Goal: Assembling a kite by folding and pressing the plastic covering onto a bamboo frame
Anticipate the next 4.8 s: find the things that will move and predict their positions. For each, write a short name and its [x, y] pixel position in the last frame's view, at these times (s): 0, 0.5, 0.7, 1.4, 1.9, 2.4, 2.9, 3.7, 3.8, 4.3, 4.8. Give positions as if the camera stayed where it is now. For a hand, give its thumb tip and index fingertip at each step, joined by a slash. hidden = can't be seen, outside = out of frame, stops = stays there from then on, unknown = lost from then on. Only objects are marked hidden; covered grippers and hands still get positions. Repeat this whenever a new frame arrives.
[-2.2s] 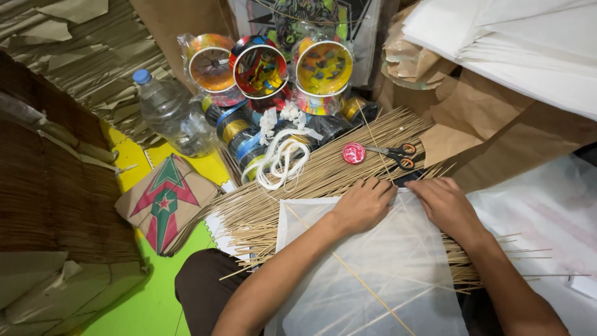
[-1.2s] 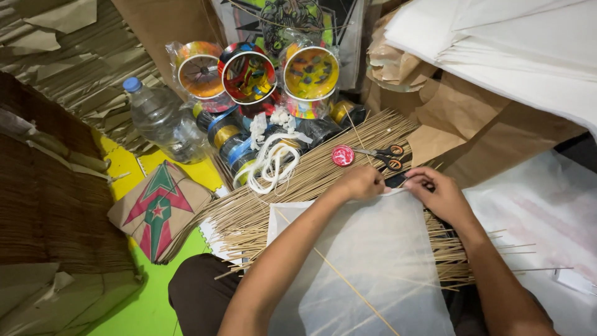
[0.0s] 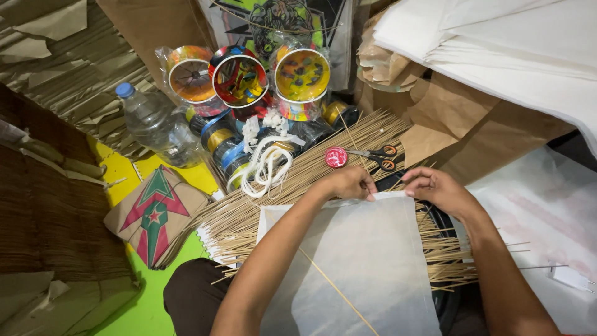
left hand: [370, 202]/[374, 196] [374, 204]/[375, 195] [386, 199]/[383, 198] [366, 197]/[365, 199] [360, 207]/[359, 203] [346, 208]/[344, 204] [355, 205]/[350, 205] [375, 199]/[374, 200] [378, 198]/[376, 199] [376, 199]/[377, 198] [372, 198]/[370, 198]
right hand: [409, 196]/[403, 176] [402, 198]/[400, 175] [399, 201]/[396, 178] [397, 199]/[396, 178] [400, 199]/[398, 177] [408, 197]/[408, 172] [404, 195]/[403, 171] [401, 199]/[398, 176] [401, 200]/[398, 176] [403, 191]/[398, 175] [408, 194]/[405, 174]

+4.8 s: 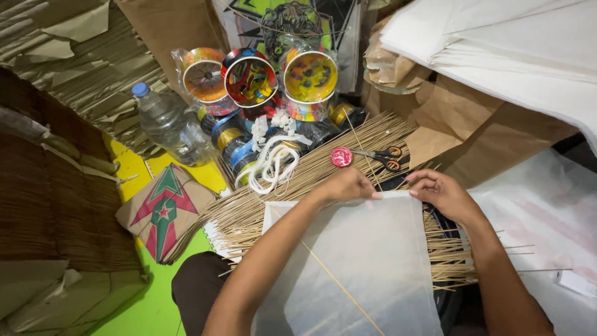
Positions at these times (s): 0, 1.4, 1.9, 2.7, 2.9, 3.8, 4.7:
translucent white kite with bamboo frame: [348, 277] [356, 271] [361, 269] [362, 265] [361, 265] [350, 268] [345, 264]
left hand: [375, 200]/[373, 200] [316, 204]/[316, 202] [302, 207]/[303, 202] [288, 196]/[292, 194] [286, 192]/[288, 194] [285, 191]/[286, 190] [299, 183]/[297, 185]
right hand: [411, 196]/[408, 176] [423, 189]/[420, 174] [430, 189]/[426, 173] [431, 189]/[426, 175] [431, 188]/[426, 175] [433, 195]/[427, 174] [342, 185]/[336, 179]

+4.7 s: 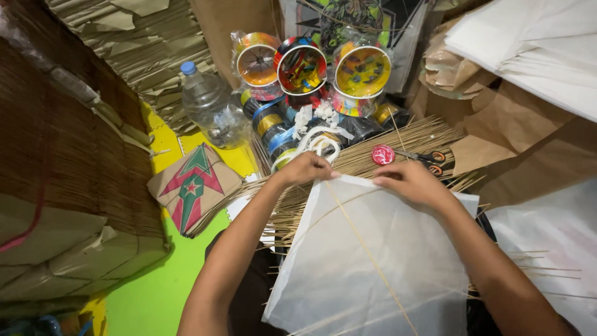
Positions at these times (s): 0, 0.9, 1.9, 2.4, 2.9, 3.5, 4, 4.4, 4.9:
translucent white kite with bamboo frame: [375, 261] [378, 260] [371, 265] [369, 265] [368, 270] [368, 274] [361, 275] [357, 275] [349, 271]
left hand: [337, 176]/[334, 178] [324, 172]/[322, 173] [361, 189]/[361, 184] [338, 189]/[338, 186] [371, 191]/[371, 188] [374, 194]/[373, 191] [366, 196]/[368, 194] [377, 194]/[378, 195] [374, 193]/[373, 191]
right hand: [382, 184]/[376, 177] [383, 181]/[381, 182] [396, 187]/[393, 186] [402, 188]/[399, 186] [394, 191]/[391, 188] [391, 197]/[389, 193] [408, 195]/[408, 196] [403, 195]/[402, 193] [422, 194]/[421, 195]

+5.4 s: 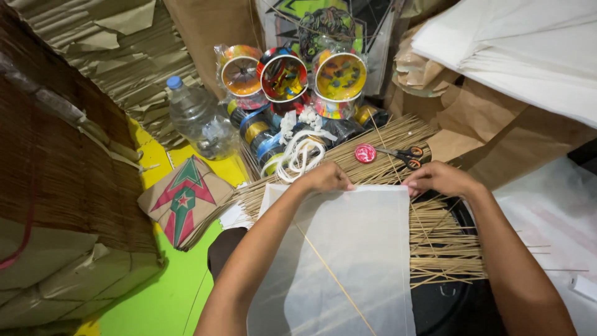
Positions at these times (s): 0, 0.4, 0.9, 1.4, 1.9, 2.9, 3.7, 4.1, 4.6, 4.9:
translucent white kite with bamboo frame: [334, 265] [336, 263] [344, 263] [355, 262] [360, 262] [360, 222] [351, 200] [363, 215] [363, 241] [377, 259]
left hand: [350, 189]/[351, 188] [356, 188]/[354, 188] [343, 188]/[343, 187] [322, 189]/[323, 188] [303, 191]/[303, 188] [275, 165]/[274, 170] [260, 176]/[260, 175] [271, 223]/[260, 230] [271, 270]/[266, 282] [281, 234]/[273, 245]
right hand: [410, 186]/[404, 189] [392, 190]/[388, 189] [401, 189]/[399, 187] [411, 189]/[410, 185] [418, 187]/[416, 188] [423, 197]/[416, 191] [441, 201]/[432, 193] [446, 177]/[443, 164] [435, 183]/[430, 170] [430, 195]/[424, 186]

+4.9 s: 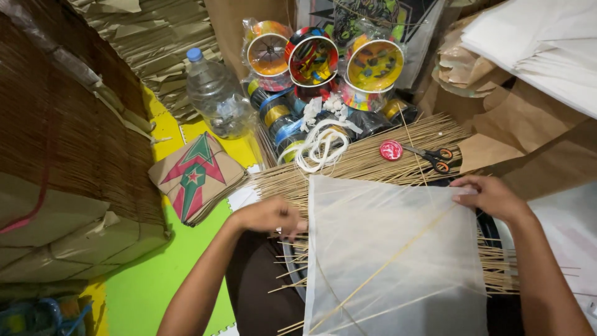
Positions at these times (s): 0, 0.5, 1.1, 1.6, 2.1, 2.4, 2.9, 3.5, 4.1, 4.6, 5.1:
left hand: [302, 228]/[293, 237] [343, 190]/[343, 177] [337, 195]/[335, 185] [336, 190]/[332, 182] [319, 184]/[323, 179] [314, 184]/[317, 180] [312, 183]/[318, 180] [313, 185]/[320, 181] [309, 194]/[316, 183] [309, 187]/[310, 185] [311, 185]/[314, 176]
right hand: [458, 200]/[452, 189] [444, 205]/[441, 190] [434, 201]/[430, 196] [438, 200]/[436, 196] [441, 201]/[439, 193] [445, 200]/[443, 193] [457, 200]/[454, 195] [466, 201]/[462, 196] [468, 204]/[462, 199] [469, 204]/[464, 197] [469, 201]/[466, 196]

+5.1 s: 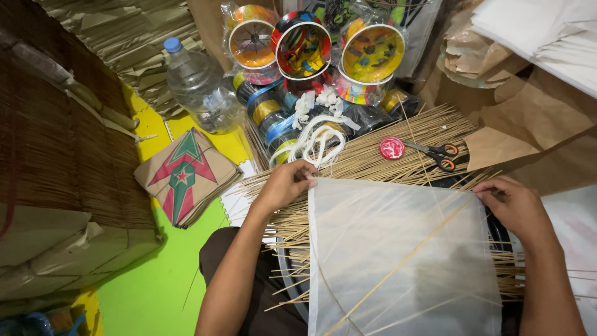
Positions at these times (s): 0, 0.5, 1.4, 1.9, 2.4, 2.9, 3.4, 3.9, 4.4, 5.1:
left hand: [311, 185]/[315, 174] [313, 177]/[314, 165] [312, 184]/[317, 167] [308, 186]/[314, 170] [306, 188]/[317, 174] [308, 188]/[316, 183] [308, 191]/[312, 187] [306, 191]/[314, 187] [346, 196]/[348, 181] [340, 194]/[347, 190]
right hand: [481, 196]/[479, 190] [479, 197]/[476, 189] [480, 198]/[477, 191] [480, 199]/[477, 190] [480, 198]/[476, 190] [479, 201]/[471, 195] [479, 200]/[473, 197] [482, 205]/[473, 200] [465, 204]/[470, 194] [434, 200]/[431, 192]

